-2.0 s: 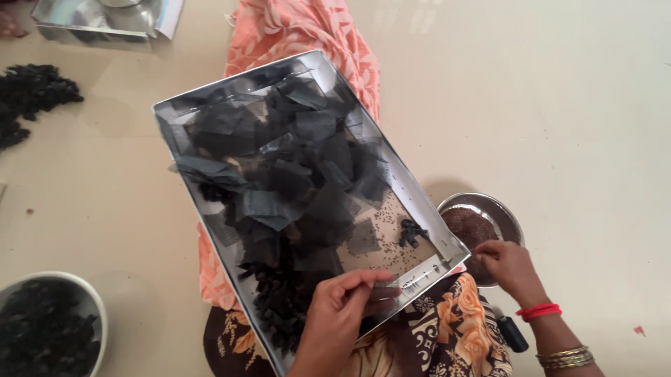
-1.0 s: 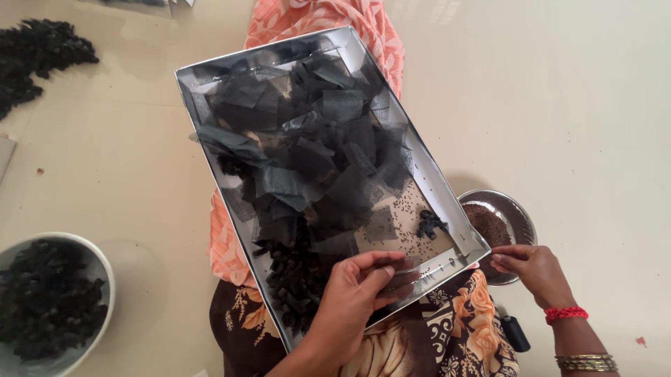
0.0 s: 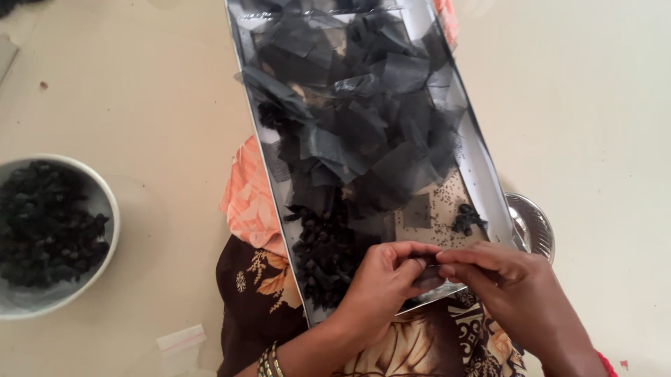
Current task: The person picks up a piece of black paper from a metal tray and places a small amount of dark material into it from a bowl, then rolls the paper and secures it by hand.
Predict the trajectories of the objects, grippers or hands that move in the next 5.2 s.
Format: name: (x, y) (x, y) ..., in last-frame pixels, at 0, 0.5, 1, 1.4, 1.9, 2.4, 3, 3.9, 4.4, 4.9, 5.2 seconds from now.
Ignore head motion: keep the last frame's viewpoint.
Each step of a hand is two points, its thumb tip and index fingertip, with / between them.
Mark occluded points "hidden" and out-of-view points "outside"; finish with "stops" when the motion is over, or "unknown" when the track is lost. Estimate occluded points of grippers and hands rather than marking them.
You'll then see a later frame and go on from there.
black mesh paper square: (430, 269) (428, 270) (432, 266) (436, 264) (438, 260) (439, 256) (437, 259) (445, 269) (447, 266) (456, 259) (462, 257)
left hand: (423, 259)/(443, 256) (422, 263)/(445, 257) (423, 262)/(447, 251) (428, 257)/(446, 245) (427, 254)/(443, 244) (428, 251)/(446, 243) (429, 258)/(450, 246) (427, 259)/(444, 248) (438, 257)/(453, 252) (438, 260)/(456, 257) (464, 274)/(467, 255)
right hand: (456, 271)/(444, 259) (452, 278)/(440, 262) (459, 277)/(452, 256) (507, 261)/(494, 242) (490, 262)/(493, 259) (539, 239)/(534, 233) (460, 270)/(455, 253) (465, 304)/(459, 264) (470, 272)/(463, 259) (477, 266)/(473, 255) (480, 267)/(476, 254)

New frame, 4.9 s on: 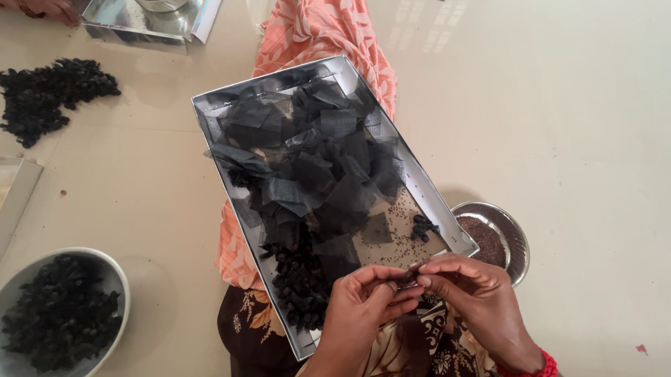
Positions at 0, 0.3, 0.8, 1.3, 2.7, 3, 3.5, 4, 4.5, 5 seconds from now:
black mesh paper square: (409, 278) (411, 275) (412, 283) (415, 284) (381, 268) (382, 272) (380, 268) (378, 267) (378, 274) (399, 268)
left hand: (391, 282)/(407, 276) (407, 289)/(411, 272) (404, 285)/(409, 280) (410, 284)/(402, 271) (373, 273)/(370, 271) (372, 277)/(368, 274) (381, 273)/(376, 272) (375, 272)/(373, 260) (373, 279)/(373, 272) (395, 274)/(393, 267)
right hand: (430, 281)/(424, 271) (434, 281)/(427, 270) (429, 292)/(422, 281) (426, 295)/(416, 274) (386, 272)/(376, 259) (388, 274)/(378, 266) (385, 266)/(382, 265) (384, 267)/(381, 262) (391, 282)/(382, 268) (405, 270)/(398, 262)

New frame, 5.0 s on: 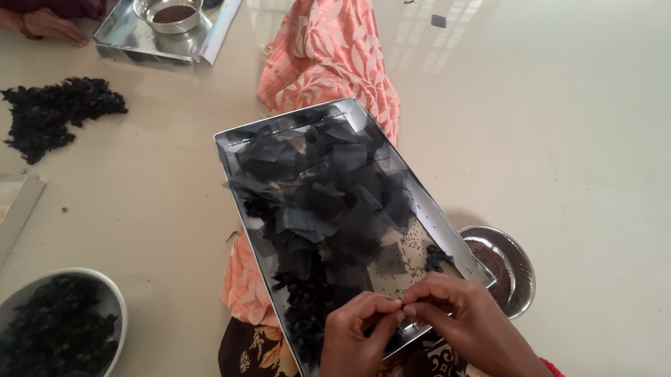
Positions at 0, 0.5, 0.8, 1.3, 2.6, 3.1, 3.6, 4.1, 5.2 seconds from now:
black mesh paper square: (404, 309) (400, 308) (397, 314) (401, 317) (403, 315) (400, 311) (403, 306) (409, 305) (369, 304)
left hand: (399, 314)/(397, 306) (387, 308)/(391, 298) (387, 311)/(393, 308) (400, 322)/(394, 324) (401, 326)/(401, 323) (384, 304)/(394, 303) (397, 312)/(397, 306) (402, 310)/(399, 298) (422, 336)/(416, 331)
right hand: (411, 312)/(403, 302) (410, 315)/(406, 308) (405, 322)/(406, 316) (407, 317)/(404, 314) (409, 314)/(409, 308) (407, 313)/(405, 306) (411, 309)/(406, 302) (415, 311)/(411, 302) (425, 277)/(423, 264)

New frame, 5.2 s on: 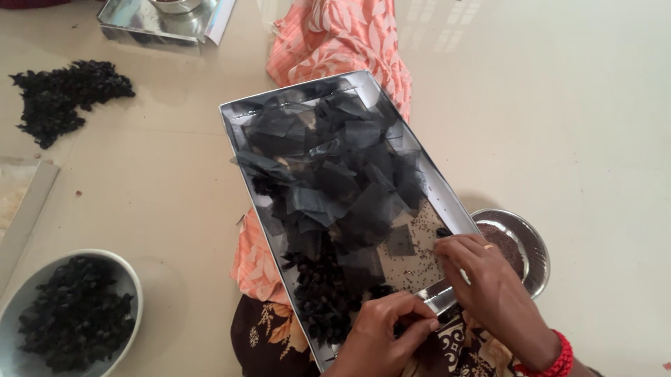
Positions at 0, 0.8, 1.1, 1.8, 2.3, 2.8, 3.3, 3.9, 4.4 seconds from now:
black mesh paper square: (361, 266) (425, 276) (424, 302) (409, 292) (408, 290) (405, 297) (390, 300) (395, 303) (401, 303)
left hand: (435, 323)/(429, 318) (421, 300)/(413, 279) (411, 295)/(411, 294) (397, 290)/(407, 279) (398, 294)/(407, 285) (403, 297)/(411, 287) (399, 300)/(411, 290) stops
right hand: (439, 264)/(437, 250) (449, 281)/(443, 266) (456, 293)/(441, 268) (491, 278)/(484, 274) (515, 265)/(508, 262) (436, 301)/(418, 285) (426, 296)/(412, 291) (433, 308)/(425, 297) (443, 304)/(432, 291)

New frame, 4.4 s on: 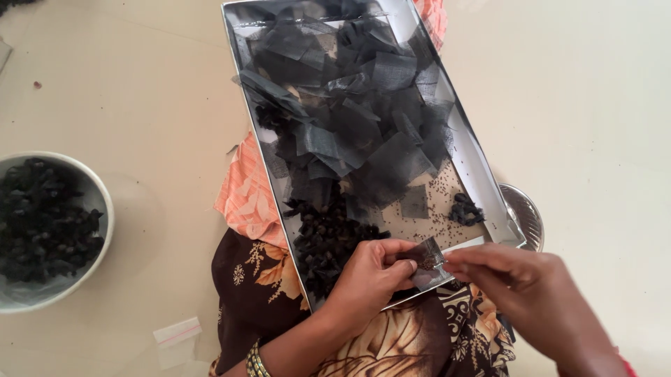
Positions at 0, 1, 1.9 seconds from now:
right hand: (462, 270)/(450, 255) (562, 218)/(565, 206) (448, 263)/(434, 248)

